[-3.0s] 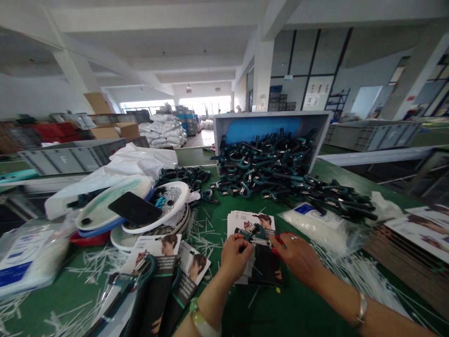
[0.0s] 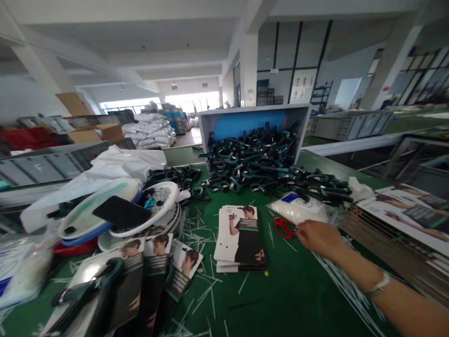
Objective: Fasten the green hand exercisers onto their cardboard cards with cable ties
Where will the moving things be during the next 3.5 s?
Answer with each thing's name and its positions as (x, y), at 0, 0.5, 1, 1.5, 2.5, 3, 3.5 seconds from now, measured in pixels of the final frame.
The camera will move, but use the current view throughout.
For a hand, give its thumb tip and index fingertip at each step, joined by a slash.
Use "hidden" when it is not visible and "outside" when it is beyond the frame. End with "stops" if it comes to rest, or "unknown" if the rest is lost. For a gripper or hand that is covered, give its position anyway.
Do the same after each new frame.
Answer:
printed cardboard card: (240, 236) (240, 236) (238, 232) (239, 238) (237, 228) (239, 239) (249, 252)
white cable tie: hidden hidden (279, 231) (256, 237) (265, 230) (246, 238) hidden
right hand: (299, 233)/(299, 235) (316, 240)/(317, 247) (276, 231)/(280, 236) (254, 234)/(258, 240) (256, 230)/(257, 232) (254, 243)/(248, 237) (249, 233)/(249, 242)

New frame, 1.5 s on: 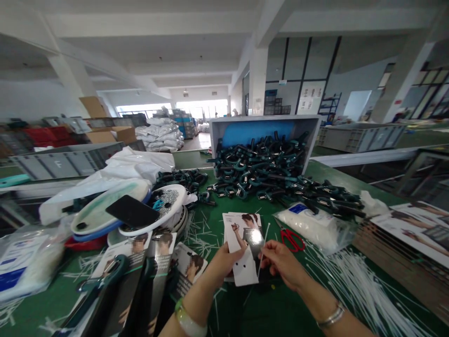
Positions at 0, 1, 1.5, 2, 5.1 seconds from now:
printed cardboard card: (245, 246) (244, 236) (246, 248) (257, 262) (253, 268)
white cable tie: (264, 247) (274, 241) (254, 248) hidden hidden
left hand: (249, 248)/(244, 243) (255, 258)/(242, 239) (243, 250)/(237, 239) (244, 261)/(246, 248) (237, 273)/(240, 268)
right hand: (261, 244)/(266, 250) (265, 239)/(265, 242) (262, 253)/(256, 246) (258, 243)/(257, 251) (254, 233)/(250, 231)

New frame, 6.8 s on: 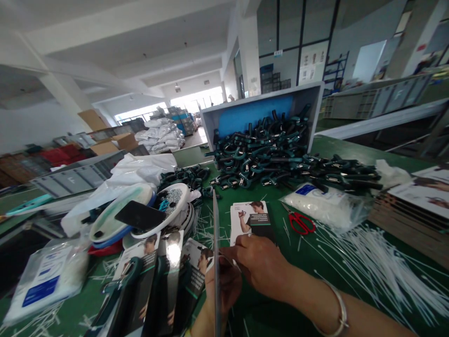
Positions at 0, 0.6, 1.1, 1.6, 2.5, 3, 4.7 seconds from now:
printed cardboard card: (216, 262) (255, 251) (262, 250) (253, 244) (260, 247) (261, 248) (259, 234)
white cable tie: (221, 256) hidden hidden hidden (260, 245) (264, 244) (261, 235)

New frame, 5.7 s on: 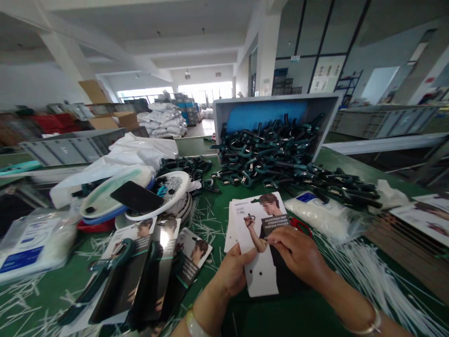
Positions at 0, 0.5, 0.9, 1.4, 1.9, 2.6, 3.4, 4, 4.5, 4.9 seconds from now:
printed cardboard card: (267, 243) (245, 228) (250, 236) (242, 235) (243, 233) (245, 231) (248, 233) (255, 218) (251, 220) (246, 228)
white cable tie: (267, 239) (260, 236) (256, 234) (252, 233) (253, 230) (254, 227) hidden hidden hidden (259, 227)
white cable tie: hidden (333, 305) (330, 297) (268, 242) (270, 238) (273, 239) (248, 255) (262, 236) (264, 240) (266, 238)
left hand: (258, 251)/(261, 240) (240, 230)/(237, 222) (244, 244)/(235, 227) (236, 238)/(230, 232) (237, 235)/(230, 229) (239, 232)/(231, 226) (252, 253)/(254, 243) (254, 227)/(253, 230) (266, 234)/(263, 244) (253, 231)/(244, 228)
right hand: (273, 240)/(266, 242) (326, 279)/(326, 283) (316, 260)/(314, 265) (276, 235)/(278, 238) (280, 231)/(282, 233) (274, 234)/(276, 239) (269, 267)/(258, 248) (273, 233)/(268, 227) (273, 235)/(267, 229) (267, 245)/(261, 232)

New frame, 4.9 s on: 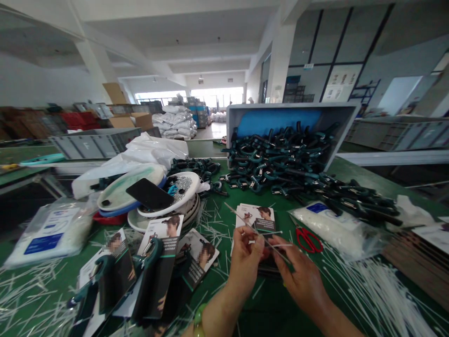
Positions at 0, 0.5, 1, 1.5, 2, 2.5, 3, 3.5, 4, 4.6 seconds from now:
printed cardboard card: (256, 234) (246, 235) (241, 235) (245, 235) (259, 238) (260, 231) (261, 231) (261, 234) stops
white cable tie: (270, 234) hidden hidden hidden hidden hidden hidden hidden hidden (259, 223)
white cable tie: (279, 246) (253, 253) (244, 249) (244, 252) (244, 248) (246, 243) (248, 242) (248, 246) hidden hidden
green hand exerciser: hidden hidden hidden hidden hidden (262, 179) (268, 174) (263, 229) (258, 232) (260, 232)
left hand: (264, 238)/(255, 234) (254, 253)/(252, 248) (241, 244)/(225, 234) (241, 245)/(231, 235) (246, 241)/(243, 232) (245, 246)/(242, 224) (248, 244)/(244, 233) (248, 245)/(245, 236) (241, 230)/(233, 215) (259, 222)/(263, 221)
right hand: (278, 254)/(271, 240) (266, 263)/(255, 236) (250, 263)/(247, 234) (250, 258)/(243, 255) (257, 244)/(252, 242) (259, 192)/(259, 188) (270, 178)/(270, 173) (265, 217)/(264, 211) (264, 240)/(257, 231) (262, 226)/(259, 228)

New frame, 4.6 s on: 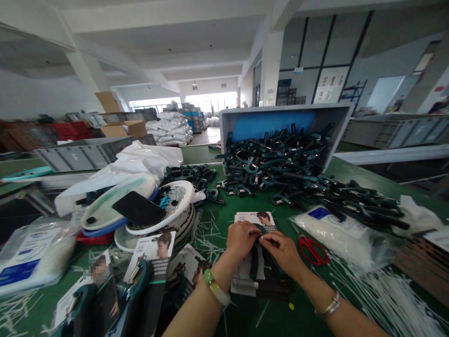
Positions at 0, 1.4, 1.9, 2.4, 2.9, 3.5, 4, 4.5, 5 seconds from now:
left hand: (258, 234)/(262, 232) (256, 236)/(261, 233) (254, 237)/(261, 234) (255, 237)/(262, 235) (254, 237)/(262, 235) (257, 234)/(261, 235) (253, 246)/(252, 235) (256, 240)/(251, 237) (235, 253)/(224, 242)
right hand: (262, 239)/(259, 241) (258, 240)/(259, 246) (258, 240)/(260, 246) (260, 243)/(259, 247) (258, 240)/(260, 244) (262, 238)/(259, 235) (259, 236)/(255, 239) (266, 253)/(260, 257) (273, 269)/(268, 268)

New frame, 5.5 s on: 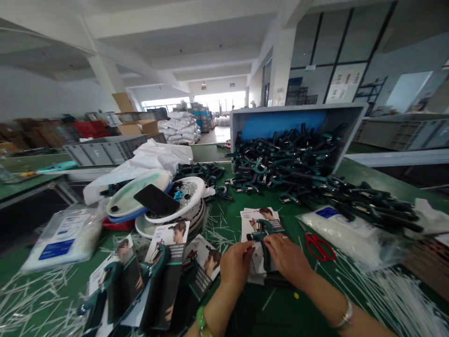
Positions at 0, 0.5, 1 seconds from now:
right hand: (271, 243)/(265, 243) (280, 251)/(274, 252) (286, 257)/(283, 260)

